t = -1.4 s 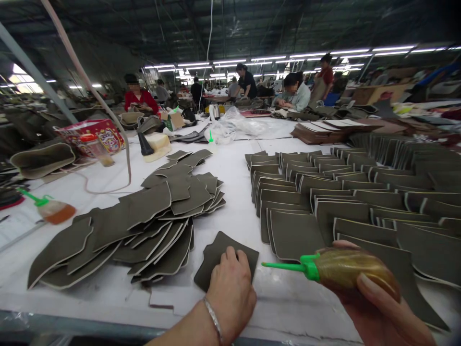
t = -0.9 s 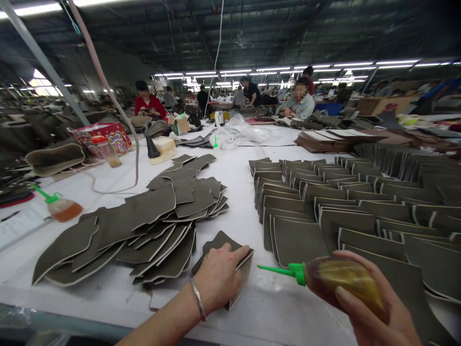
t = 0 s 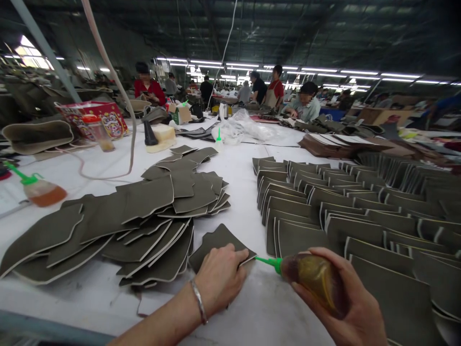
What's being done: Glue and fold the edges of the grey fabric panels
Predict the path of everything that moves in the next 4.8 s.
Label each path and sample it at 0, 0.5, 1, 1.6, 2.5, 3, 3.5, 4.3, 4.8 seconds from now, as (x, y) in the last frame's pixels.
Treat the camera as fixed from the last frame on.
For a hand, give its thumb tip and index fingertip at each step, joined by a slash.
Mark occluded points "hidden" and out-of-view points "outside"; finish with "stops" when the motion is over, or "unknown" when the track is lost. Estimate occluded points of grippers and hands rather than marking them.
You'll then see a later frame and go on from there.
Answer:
glue squeeze bottle with green nozzle: (310, 276) (310, 282) (312, 281) (312, 296) (314, 295) (307, 315) (309, 320) (304, 326) (310, 281)
left hand: (240, 265)/(252, 261) (243, 268)/(252, 259) (245, 266)/(252, 259) (243, 268)/(253, 258) (237, 263)/(249, 250) (235, 263)/(247, 248) (234, 263)/(245, 247) (235, 264)/(246, 249) (236, 265)/(252, 252)
right hand: (300, 279)/(310, 254) (303, 278)/(311, 259) (306, 283)/(317, 264) (306, 290)/(315, 269) (308, 300)/(318, 278) (305, 310)/(310, 288) (308, 323)/(311, 294) (300, 321)/(305, 292) (301, 282)/(314, 260)

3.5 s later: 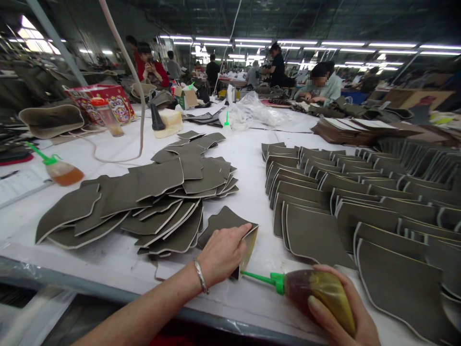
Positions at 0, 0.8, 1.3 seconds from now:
glue squeeze bottle with green nozzle: (315, 292) (309, 297) (319, 259)
right hand: (313, 294)/(318, 271) (305, 293)/(312, 269) (309, 258)/(324, 240)

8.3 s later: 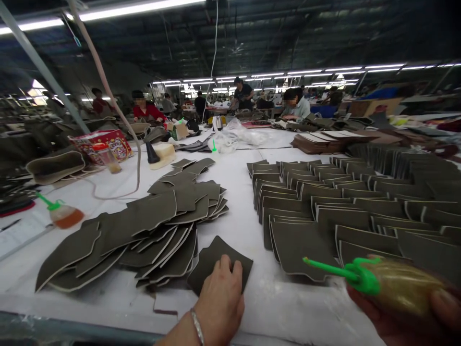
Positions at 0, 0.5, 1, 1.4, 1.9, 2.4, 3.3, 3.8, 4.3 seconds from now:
glue squeeze bottle with green nozzle: hidden hidden hidden (291, 265) (291, 263) (291, 279) (290, 306) (290, 302) (292, 290)
left hand: (234, 299)/(241, 273) (237, 289)/(240, 275) (234, 269)/(242, 267) (233, 266)/(244, 259) (234, 269)/(240, 269) (234, 270)/(240, 268) (233, 268)/(242, 258) stops

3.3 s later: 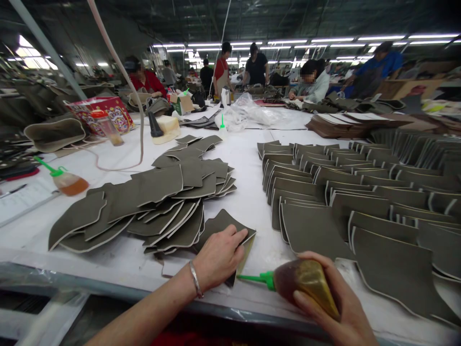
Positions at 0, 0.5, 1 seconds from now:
glue squeeze bottle with green nozzle: (303, 284) (302, 281) (305, 270)
right hand: (298, 281)/(303, 258) (299, 282)/(304, 259) (300, 269)/(309, 251)

